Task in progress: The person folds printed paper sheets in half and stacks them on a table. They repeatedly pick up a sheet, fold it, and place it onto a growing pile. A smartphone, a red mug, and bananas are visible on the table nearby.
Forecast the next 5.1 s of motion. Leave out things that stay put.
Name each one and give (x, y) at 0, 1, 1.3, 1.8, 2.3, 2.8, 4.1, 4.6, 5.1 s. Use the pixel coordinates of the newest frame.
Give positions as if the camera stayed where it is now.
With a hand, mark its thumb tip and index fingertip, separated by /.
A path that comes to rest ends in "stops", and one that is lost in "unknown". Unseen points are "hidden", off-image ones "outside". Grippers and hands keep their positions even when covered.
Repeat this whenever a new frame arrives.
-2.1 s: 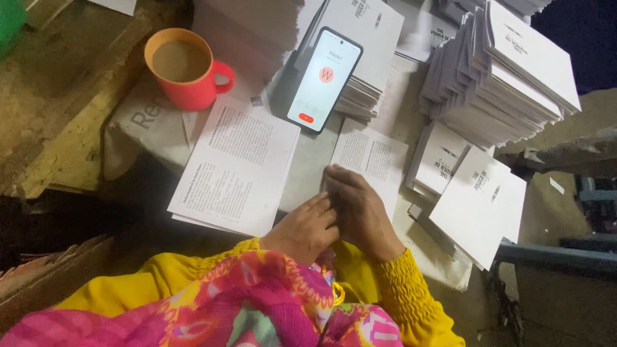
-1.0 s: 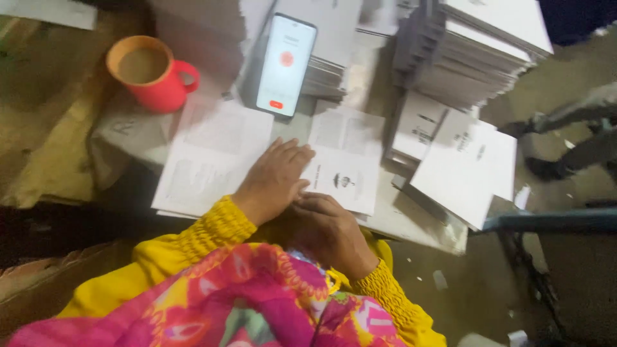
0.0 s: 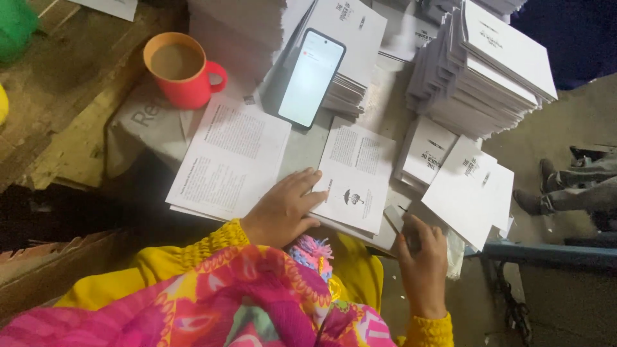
flat creasing stick: (396, 220) (323, 187) (341, 137) (336, 165) (331, 175) (316, 219) hidden (412, 224) (412, 224)
folded sheet with umbrella picture: (354, 176) (360, 175) (349, 191) (363, 166) (361, 172) (361, 180) (361, 189) hidden hidden
folded title-page sheet: (466, 191) (466, 191) (466, 191) (466, 191) (466, 191) (466, 191) (438, 184) (368, 185) (372, 193)
left hand: (314, 223)/(325, 194) (323, 231)/(319, 218) (322, 227)/(320, 215) (323, 211)/(325, 210) (323, 168)/(340, 154) (324, 191)/(340, 158) (321, 223)/(327, 180) (278, 215)/(292, 193) (193, 186)/(189, 183)
right hand: (401, 239)/(407, 217) (342, 189)/(332, 184) (347, 146)/(349, 143) (346, 171)/(342, 165) (346, 181)/(339, 180) (331, 230)/(321, 222) (466, 247)/(483, 238) (379, 238)/(404, 216) (360, 225)/(386, 210)

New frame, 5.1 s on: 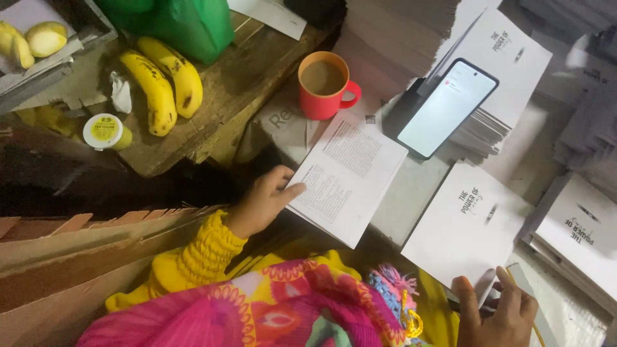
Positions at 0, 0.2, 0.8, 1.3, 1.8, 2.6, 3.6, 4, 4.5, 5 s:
folded title-page sheet: (467, 229) (467, 229) (467, 229) (467, 229) (467, 229) (449, 217) (391, 229) (458, 223) (467, 248) (475, 255)
stack of folded text pages: (345, 179) (341, 182) (421, 219) (454, 249) (457, 251) (354, 188) (401, 233) (516, 253) (506, 265) (512, 272)
left hand: (303, 188)/(298, 184) (302, 198)/(300, 190) (360, 253)/(359, 234) (408, 266)/(411, 260) (414, 270)/(415, 264) (325, 198)/(329, 170) (392, 237)/(394, 221) (454, 281)/(453, 195) (507, 256)/(473, 206) (529, 271)/(540, 272)
right hand: (461, 278)/(500, 271) (467, 278)/(508, 273) (421, 265)/(429, 250) (453, 290)/(458, 265) (452, 288)/(453, 263) (420, 277)/(454, 243) (390, 324)/(397, 295) (522, 301)/(524, 269) (493, 267)/(505, 267) (470, 270)/(487, 255)

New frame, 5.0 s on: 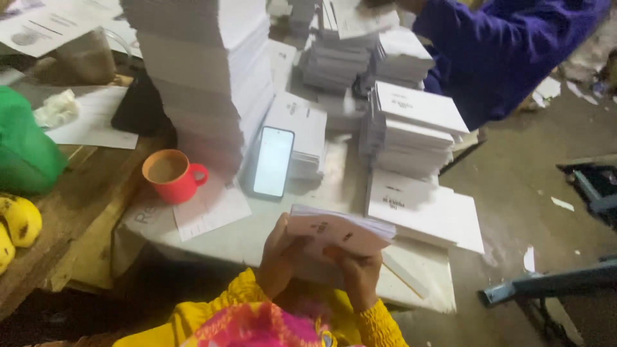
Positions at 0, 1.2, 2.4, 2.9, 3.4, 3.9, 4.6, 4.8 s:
folded title-page sheet: (337, 241) (312, 102) (300, 112) stops
stack of folded text pages: (339, 236) (312, 106) (303, 122) stops
bundle of folded booklet sheets: (412, 205) (412, 205) (414, 198) (412, 200) (350, 215) (320, 220) (317, 223) (323, 226)
left hand: (317, 226)/(333, 225) (281, 178)/(246, 150) (288, 189)/(270, 159) (370, 235)/(356, 219) (326, 229)/(334, 218) (304, 242)/(297, 217) (281, 243)/(294, 221) (286, 248)/(300, 226)
right hand: (328, 252)/(337, 236) (327, 123)/(339, 115) (440, 208)/(470, 212) (419, 212)/(439, 211) (388, 249)/(394, 233) (338, 249)/(345, 238) (343, 251)/(350, 238) (347, 254)/(356, 239)

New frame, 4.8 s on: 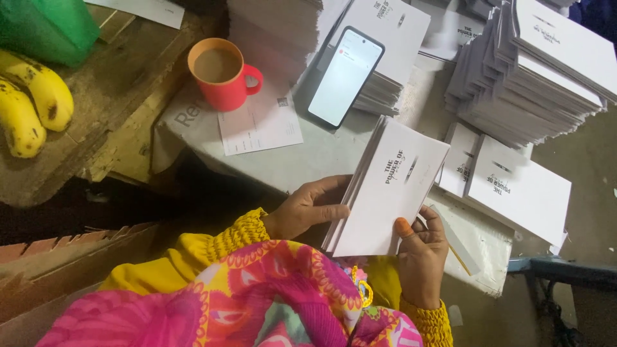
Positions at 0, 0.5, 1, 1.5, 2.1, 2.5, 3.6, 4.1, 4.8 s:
bundle of folded booklet sheets: (388, 188) (396, 195) (405, 206) (429, 192) (397, 197) outside (389, 28) stops
bundle of folded booklet sheets: (519, 189) (519, 189) (519, 189) (519, 189) (519, 189) (519, 189) (519, 189) (504, 188) (460, 204)
left hand: (346, 207)/(362, 182) (368, 218)/(388, 199) (379, 227)/(403, 209) (370, 204)/(388, 186) (367, 184)/(360, 170) (342, 125)/(318, 85) (333, 126)/(328, 93) (471, 199)/(474, 177) (447, 225)/(454, 206)
right hand: (402, 222)/(415, 207) (407, 219)/(414, 196) (406, 224)/(411, 197) (422, 221)/(431, 224) (392, 219)/(405, 198) (487, 32)/(552, 13) (470, 110)/(485, 98) (558, 213)/(551, 223) (457, 269)/(471, 248)

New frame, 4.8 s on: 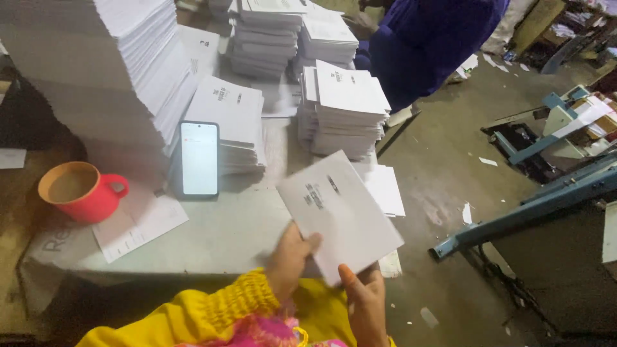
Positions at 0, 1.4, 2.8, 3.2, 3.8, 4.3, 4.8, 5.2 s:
bundle of folded booklet sheets: (339, 216) (284, 207) (286, 213) (287, 215) (284, 216) (284, 215) (280, 213) (268, 216)
left hand: (319, 236)/(321, 220) (240, 230)/(252, 220) (254, 238)/(269, 231) (258, 242)/(272, 233) (254, 243)/(273, 235) (254, 241)/(277, 232) (252, 241)/(271, 228) (233, 242)/(248, 229)
right hand: (343, 267)/(352, 246) (295, 226)/(300, 212) (306, 231)/(303, 211) (306, 232)/(303, 210) (306, 233)/(300, 214) (306, 233)/(300, 214) (302, 234)/(297, 215) (288, 236)/(292, 215)

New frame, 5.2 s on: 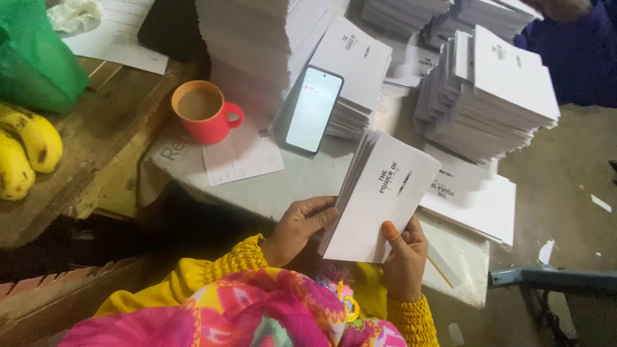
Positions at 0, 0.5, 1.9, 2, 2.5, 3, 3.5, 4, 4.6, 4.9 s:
bundle of folded booklet sheets: (379, 198) (348, 198) (250, 186) stops
folded title-page sheet: hidden hidden (365, 198) (365, 198) (370, 205) (339, 191) (347, 194) (378, 205) stops
left hand: (335, 211)/(349, 202) (304, 212)/(310, 199) (342, 247)/(336, 232) (343, 245)/(337, 234) (326, 234)/(328, 216) (310, 230)/(297, 241) (313, 226)/(292, 204) (338, 221)/(359, 206) (333, 257)/(339, 237) (336, 254)/(343, 237)
right hand: (387, 224)/(393, 201) (358, 223)/(364, 204) (404, 230)/(406, 214) (404, 231)/(406, 216) (355, 250)/(343, 232) (346, 186)/(343, 162) (331, 248)/(313, 231) (413, 207)/(399, 191) (373, 234)/(401, 203) (370, 237)/(400, 206)

